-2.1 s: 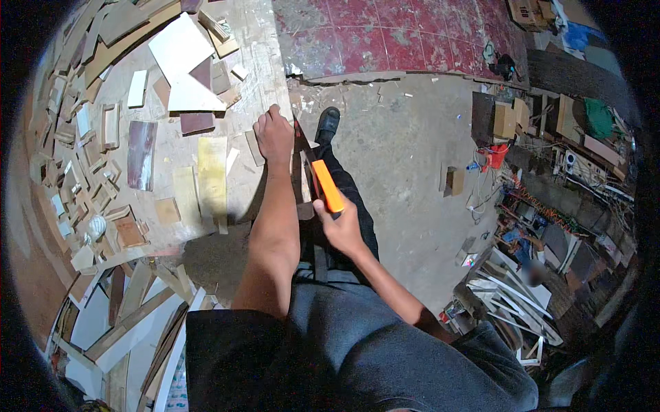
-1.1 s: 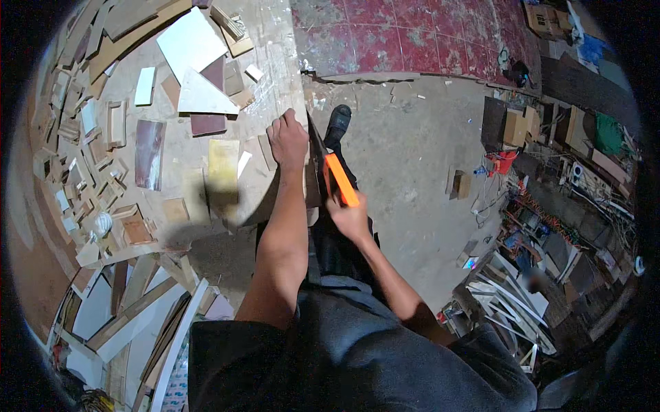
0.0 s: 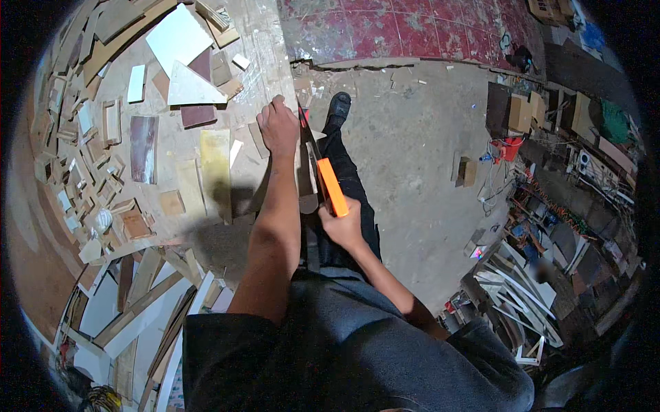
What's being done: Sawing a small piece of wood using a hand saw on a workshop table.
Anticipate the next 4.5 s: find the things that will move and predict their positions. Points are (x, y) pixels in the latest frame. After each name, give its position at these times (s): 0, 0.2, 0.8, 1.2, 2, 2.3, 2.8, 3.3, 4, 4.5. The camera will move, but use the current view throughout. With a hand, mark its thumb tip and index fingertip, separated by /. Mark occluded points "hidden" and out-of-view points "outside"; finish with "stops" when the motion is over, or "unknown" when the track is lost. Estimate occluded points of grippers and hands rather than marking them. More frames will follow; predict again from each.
hand saw with orange handle: (321, 165) (320, 161) (324, 146) (326, 113) (335, 146) (372, 63) (285, 47) (275, 36) (258, 42) (258, 42)
left hand: (283, 106)/(282, 98) (283, 105)/(281, 98) (280, 109)/(276, 101) (283, 109)/(277, 101) (282, 107)/(279, 99) (282, 108)/(278, 99) (292, 115)/(278, 102) (272, 110)/(263, 101) (276, 105)/(265, 97) (279, 104)/(268, 98)
right hand: (323, 206)/(330, 212) (318, 203)/(323, 203) (319, 193)/(325, 199) (310, 131)/(322, 140) (333, 187)/(340, 185) (357, 115)/(360, 129) (311, 84)/(310, 93) (298, 68)/(298, 75) (316, 105)/(316, 126) (331, 117)/(326, 139)

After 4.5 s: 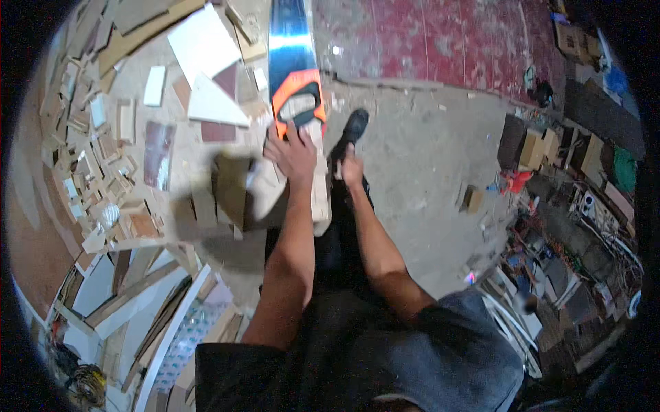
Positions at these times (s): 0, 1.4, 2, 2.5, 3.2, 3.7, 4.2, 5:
small triangular wood piece: (338, 170) (365, 187) (315, 221) (289, 231) (294, 223) (301, 217) (285, 222) (262, 229)
left hand: (304, 126)/(294, 118) (349, 200)/(346, 186) (305, 226)/(305, 218) (289, 242)/(278, 231) (290, 235)/(284, 232) (287, 228)/(292, 226) (293, 221)/(298, 228) (262, 227)/(265, 219)
right hand: (353, 142)/(344, 161) (379, 144)/(361, 179) (347, 209)/(326, 215) (306, 238)/(306, 226) (308, 219)/(305, 210) (312, 211)/(308, 202) (318, 173)/(316, 167) (306, 166)/(316, 139)

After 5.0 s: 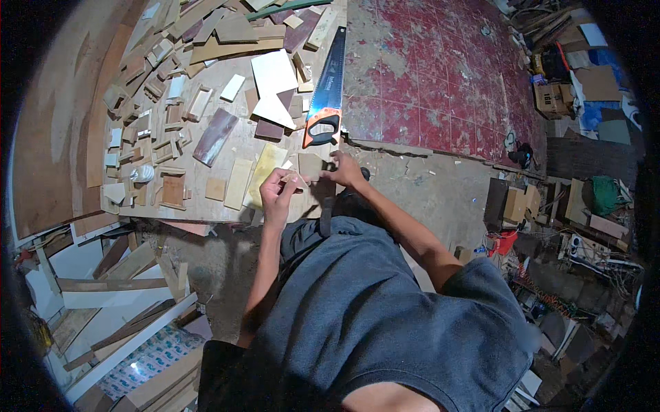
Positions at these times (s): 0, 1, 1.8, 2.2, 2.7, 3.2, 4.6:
hand saw with orange handle: (327, 98) (330, 97) (411, 152) (394, 170) (387, 190) (375, 197) (385, 206)
small triangular wood piece: (294, 180) (298, 188) (326, 172) (335, 166) (346, 175) (336, 180) (333, 174)
left hand: (296, 176)/(298, 175) (300, 193)/(299, 191) (321, 188)/(320, 181) (334, 168)/(332, 164) (345, 180)/(343, 177) (337, 184)/(335, 181) (332, 175)/(333, 172)
right hand: (322, 174)/(331, 157) (313, 148)/(313, 134) (416, 178)/(418, 177) (416, 183)/(412, 188) (376, 197)/(383, 195) (385, 216)/(394, 204) (372, 237)/(392, 229)

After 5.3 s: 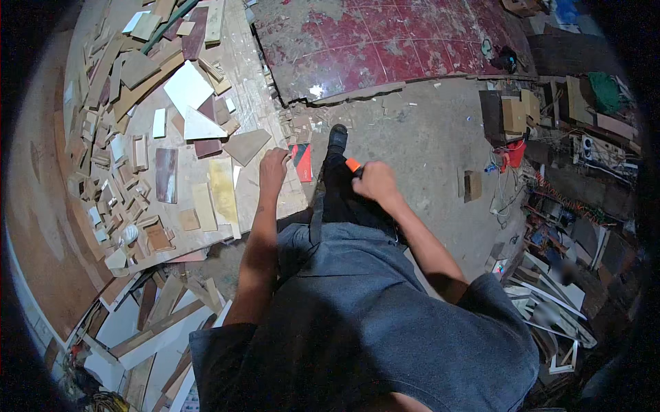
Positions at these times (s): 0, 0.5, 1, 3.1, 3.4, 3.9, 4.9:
hand saw with orange handle: (349, 167) (335, 151) (304, 164) (301, 154) (295, 154) (301, 151) (304, 151)
right hand: (359, 180)/(369, 177) (333, 179)/(342, 192) (306, 198)/(316, 206) (295, 181)/(309, 191) (284, 179)/(295, 184) (291, 176)/(304, 184) (303, 181)/(314, 191)

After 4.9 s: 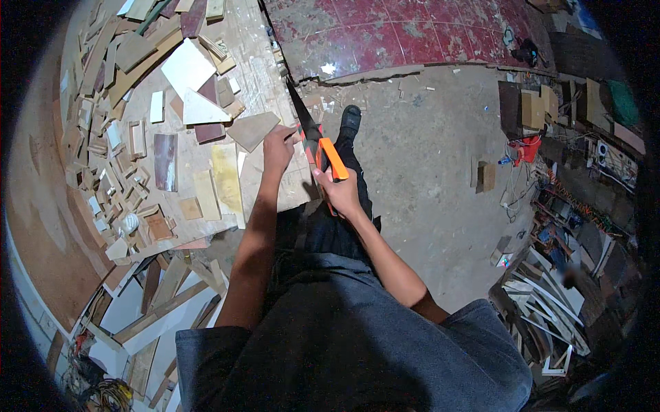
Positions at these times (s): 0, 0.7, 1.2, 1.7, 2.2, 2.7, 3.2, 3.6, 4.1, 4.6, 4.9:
hand saw with orange handle: (318, 139) (305, 148) (295, 150) (296, 153) (293, 146) (285, 148) (300, 138) (301, 135) (308, 142) (352, 153) (321, 159)
small triangular wood piece: (293, 134) (297, 138) (297, 136) (301, 136) (300, 137) (302, 137) (303, 136) (299, 138) (293, 140) (295, 139) (267, 188)
left hand: (295, 138)/(296, 128) (295, 139)/(298, 128) (295, 138)/(299, 128) (298, 137)/(301, 128) (299, 136)/(300, 127) (295, 135)/(298, 128) (297, 136)/(300, 128) (295, 134)/(297, 126) (290, 140)/(289, 132) (294, 145)/(296, 142) (272, 190)/(272, 183)
right hand: (315, 172)/(327, 184) (304, 175)/(317, 187) (301, 173)/(314, 183) (306, 173)/(317, 185) (307, 170)/(320, 184) (288, 165)/(300, 175) (299, 150)/(310, 160) (300, 142)/(313, 150) (312, 156)/(324, 165) (351, 155)/(360, 163) (343, 173)/(350, 184)

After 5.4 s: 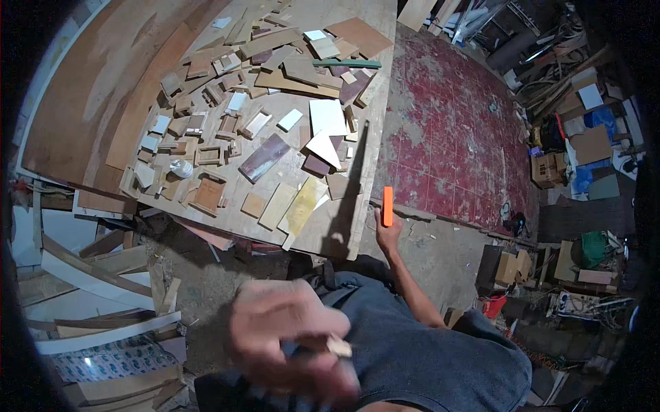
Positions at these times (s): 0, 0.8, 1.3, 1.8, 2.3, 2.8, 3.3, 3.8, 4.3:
hand saw with orange handle: (388, 191) (375, 187) (353, 190) stops
small triangular wood piece: (338, 347) (394, 305) (324, 261) (269, 236) (243, 257) (238, 255) (256, 236) (291, 225) (295, 232)
small pale wood strip: (323, 199) (323, 199) (323, 199) (323, 199) (323, 199) (323, 207) (293, 211) (321, 242) (328, 235)
left hand: (335, 351)/(356, 320) (396, 311)/(383, 264) (326, 270)/(323, 247) (268, 243)/(270, 226) (243, 263)/(243, 249) (237, 263)/(237, 245) (257, 244)/(253, 226) (290, 233)/(284, 210) (296, 238)/(286, 214)
right hand: (374, 210)/(379, 218) (360, 219)/(363, 219) (336, 232)/(339, 220) (337, 234)/(341, 223) (296, 227)/(304, 220) (327, 214)/(323, 206) (303, 218)/(302, 219) (333, 244)/(324, 246) (339, 244)/(330, 237)

